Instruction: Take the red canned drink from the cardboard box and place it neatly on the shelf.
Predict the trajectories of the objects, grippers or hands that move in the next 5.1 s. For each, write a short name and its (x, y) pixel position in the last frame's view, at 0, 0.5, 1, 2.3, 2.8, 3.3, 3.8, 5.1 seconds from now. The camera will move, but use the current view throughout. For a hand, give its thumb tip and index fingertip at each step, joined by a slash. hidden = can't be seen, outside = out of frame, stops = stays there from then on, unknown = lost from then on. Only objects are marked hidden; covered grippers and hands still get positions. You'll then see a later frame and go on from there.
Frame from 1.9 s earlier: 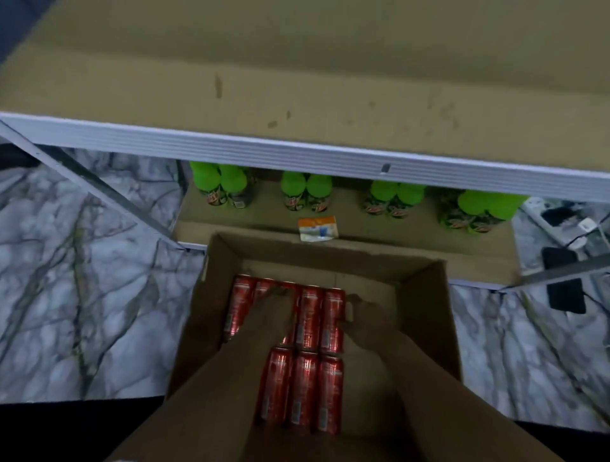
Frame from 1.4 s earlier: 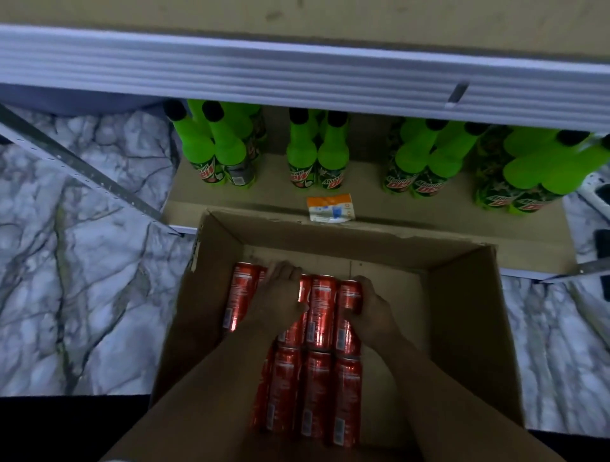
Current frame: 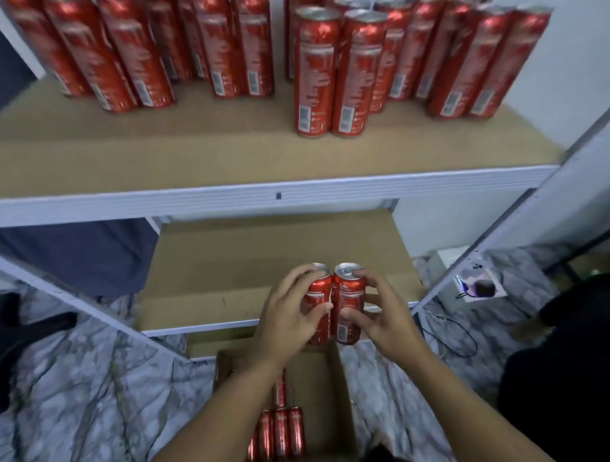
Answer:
red drink can: (317, 303) (458, 141) (452, 74) (457, 79) (451, 85) stops
red drink can: (349, 303) (514, 145) (498, 73) (502, 77) (486, 89) stops
red drink can: (280, 389) (280, 389) (280, 389) (280, 389) (280, 389) (280, 389) (278, 386) (277, 354)
red drink can: (296, 432) (296, 432) (296, 432) (296, 432) (296, 432) (296, 432) (297, 429) (303, 367)
left hand: (331, 302)/(324, 272) (455, 157)/(452, 92) (457, 92)/(453, 26) (464, 109)/(431, 62) (422, 195)/(421, 180) (277, 353)/(279, 340) (281, 389)/(271, 368) (289, 364)/(271, 324)
right hand: (344, 310)/(353, 275) (483, 168)/(534, 88) (472, 95)/(510, 29) (481, 106)/(516, 58) (457, 194)/(464, 175) (313, 348)/(312, 342) (294, 409)/(295, 405) (297, 373)/(298, 340)

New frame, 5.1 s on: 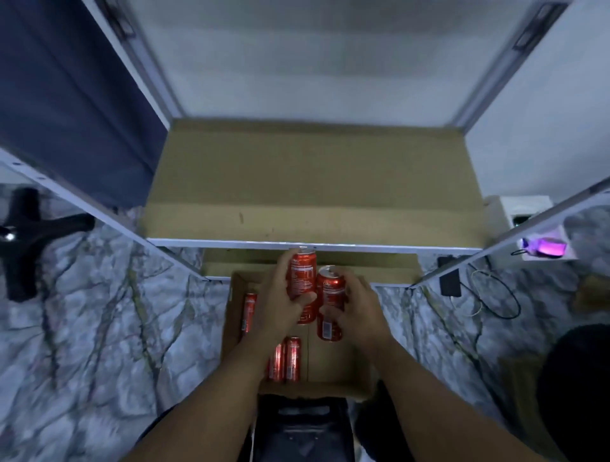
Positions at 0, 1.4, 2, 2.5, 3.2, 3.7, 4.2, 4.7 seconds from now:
red drink can: (303, 284) outside outside outside stops
red drink can: (331, 303) outside outside stops

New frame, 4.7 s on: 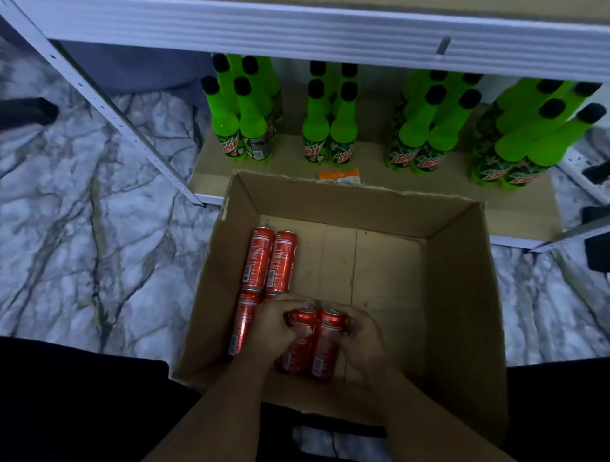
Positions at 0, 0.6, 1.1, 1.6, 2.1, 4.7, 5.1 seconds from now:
red drink can: (299, 341) (422, 147) hidden hidden hidden hidden hidden
red drink can: (328, 344) (461, 231) hidden hidden hidden hidden hidden
red drink can: (257, 259) (257, 259) (257, 259) hidden hidden (274, 260) (280, 241)
red drink can: (281, 262) (281, 262) (281, 262) hidden hidden (294, 259) (307, 244)
left hand: (308, 331)/(311, 300) (379, 224)/(385, 152) unknown
right hand: (329, 339)/(326, 308) (445, 237)/(440, 169) unknown

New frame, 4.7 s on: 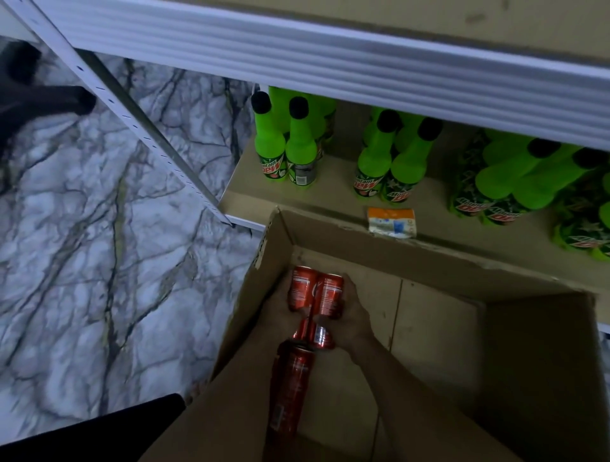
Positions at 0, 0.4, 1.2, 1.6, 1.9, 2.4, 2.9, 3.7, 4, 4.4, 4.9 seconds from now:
red drink can: (302, 297) (318, 295) hidden hidden hidden hidden hidden hidden hidden hidden hidden
red drink can: (328, 307) (350, 306) hidden hidden hidden hidden hidden hidden hidden hidden hidden
red drink can: (256, 395) (256, 395) (256, 395) (256, 395) (256, 395) (256, 395) (256, 395) (256, 395) (256, 395) (268, 365) (281, 368)
red drink can: (292, 391) (292, 391) (292, 391) (292, 391) (292, 391) (292, 391) (292, 391) (292, 391) (292, 391) (295, 389) (306, 389)
left hand: (304, 313)/(293, 272) (331, 317)/(313, 253) unknown
right hand: (317, 322)/(341, 278) (337, 321)/(368, 262) unknown

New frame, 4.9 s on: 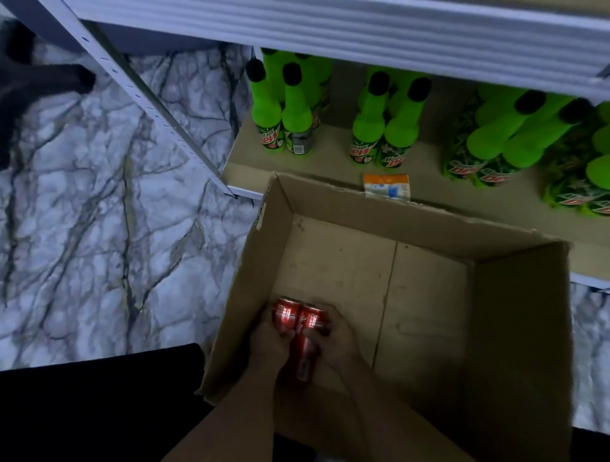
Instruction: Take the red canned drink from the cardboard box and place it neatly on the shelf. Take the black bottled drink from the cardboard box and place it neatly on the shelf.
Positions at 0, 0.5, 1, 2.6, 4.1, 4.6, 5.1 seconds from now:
large open cardboard box: (386, 319) (386, 319) (386, 319) hidden hidden (365, 308) (318, 332)

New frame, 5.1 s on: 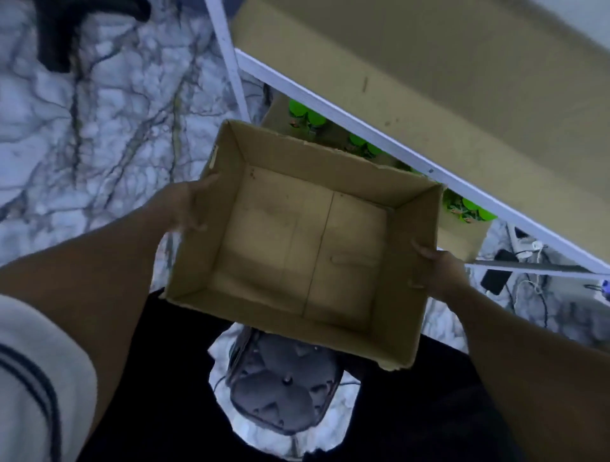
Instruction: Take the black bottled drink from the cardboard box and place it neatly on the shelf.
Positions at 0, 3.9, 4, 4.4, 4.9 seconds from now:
cardboard box of black bottles: hidden outside outside outside (30, 357)
right hand: (411, 286)/(412, 243) (13, 350)/(8, 328) (32, 353)/(22, 331) (64, 328)/(34, 311) (108, 290)/(74, 278)

